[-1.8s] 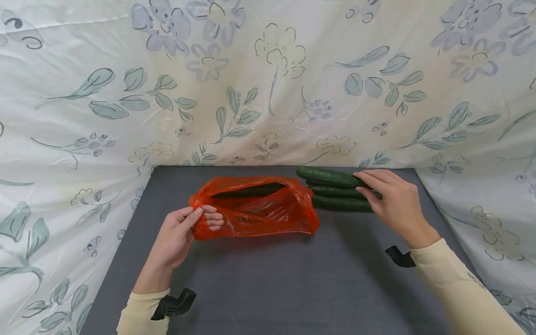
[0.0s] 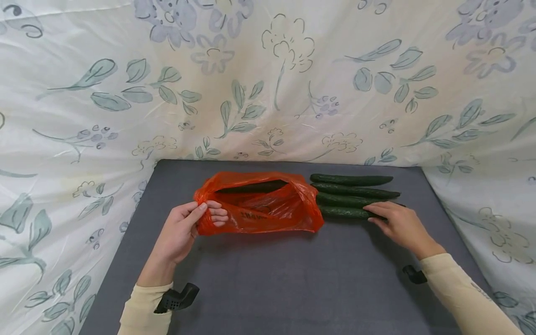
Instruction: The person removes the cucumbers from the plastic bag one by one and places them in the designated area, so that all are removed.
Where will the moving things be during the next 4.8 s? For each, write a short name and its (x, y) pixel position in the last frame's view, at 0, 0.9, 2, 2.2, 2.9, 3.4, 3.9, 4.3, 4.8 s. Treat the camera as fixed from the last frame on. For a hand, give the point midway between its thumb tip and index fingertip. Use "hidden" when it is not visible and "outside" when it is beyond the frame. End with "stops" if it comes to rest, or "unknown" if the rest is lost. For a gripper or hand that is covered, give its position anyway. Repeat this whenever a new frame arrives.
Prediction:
right hand: (371, 216) (367, 219) (367, 218) (365, 217) (359, 212) (350, 211) (342, 210) (329, 214) (311, 216)

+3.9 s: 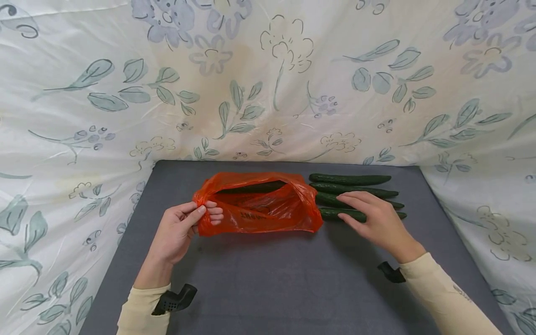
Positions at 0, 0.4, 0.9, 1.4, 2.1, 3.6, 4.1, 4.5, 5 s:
right hand: (341, 209) (329, 213) (310, 216) (284, 217) (264, 211) (254, 190) (253, 186) (254, 186) (258, 187)

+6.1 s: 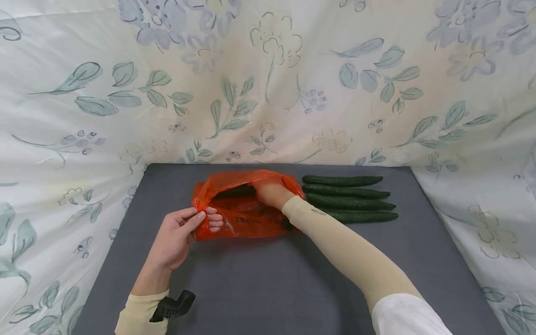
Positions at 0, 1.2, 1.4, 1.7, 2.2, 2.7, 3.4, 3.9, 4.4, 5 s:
green cucumber: (246, 191) (246, 189) (246, 190) (247, 193) (248, 199) (252, 203) (259, 202) (265, 200) (273, 198) (289, 198)
right hand: (252, 188) (251, 194) (252, 195) (250, 198) (249, 203) (251, 207) (262, 204) (272, 199) (283, 198) (304, 199)

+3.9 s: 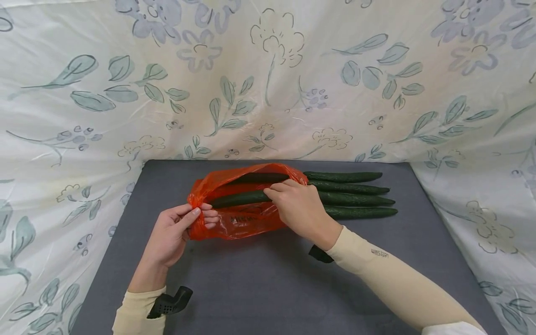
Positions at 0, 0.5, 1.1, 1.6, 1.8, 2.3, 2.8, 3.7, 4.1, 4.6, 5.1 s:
red plastic bag: (248, 209) (248, 208) (249, 208) (248, 205) (249, 203) (251, 201) stops
green cucumber: (265, 196) (273, 194) (290, 194) (308, 193) (315, 195) (330, 198) (346, 205) (353, 218) (355, 223) stops
right hand: (272, 195) (283, 195) (305, 195) (326, 195) (333, 198) (349, 201) (363, 206) (370, 221) (369, 228) stops

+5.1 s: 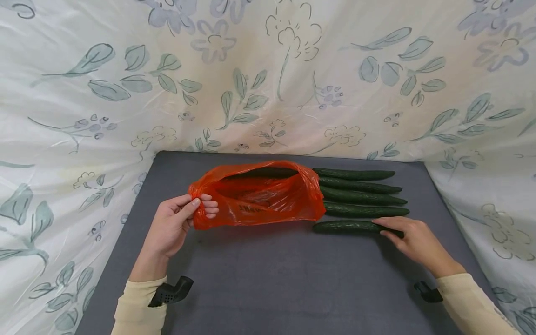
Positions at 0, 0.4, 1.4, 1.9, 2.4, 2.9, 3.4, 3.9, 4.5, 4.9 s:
green cucumber: (368, 227) (370, 228) (374, 230) (374, 230) (382, 225) stops
right hand: (381, 230) (382, 230) (382, 232) (383, 230) (379, 224) (366, 218) (348, 214) (334, 209) (311, 203) (296, 203)

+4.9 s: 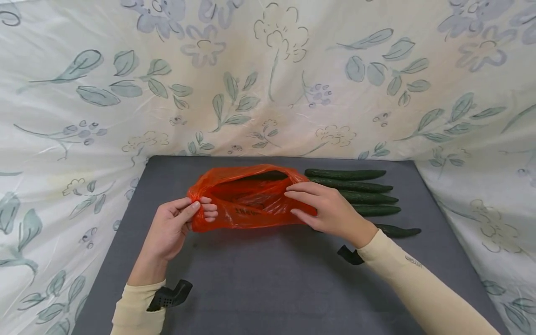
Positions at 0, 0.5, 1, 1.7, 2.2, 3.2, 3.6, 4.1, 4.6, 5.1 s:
right hand: (291, 207) (276, 203) (270, 199) (257, 199) (253, 195) (250, 180) (252, 176) (258, 174) (270, 177) (270, 176)

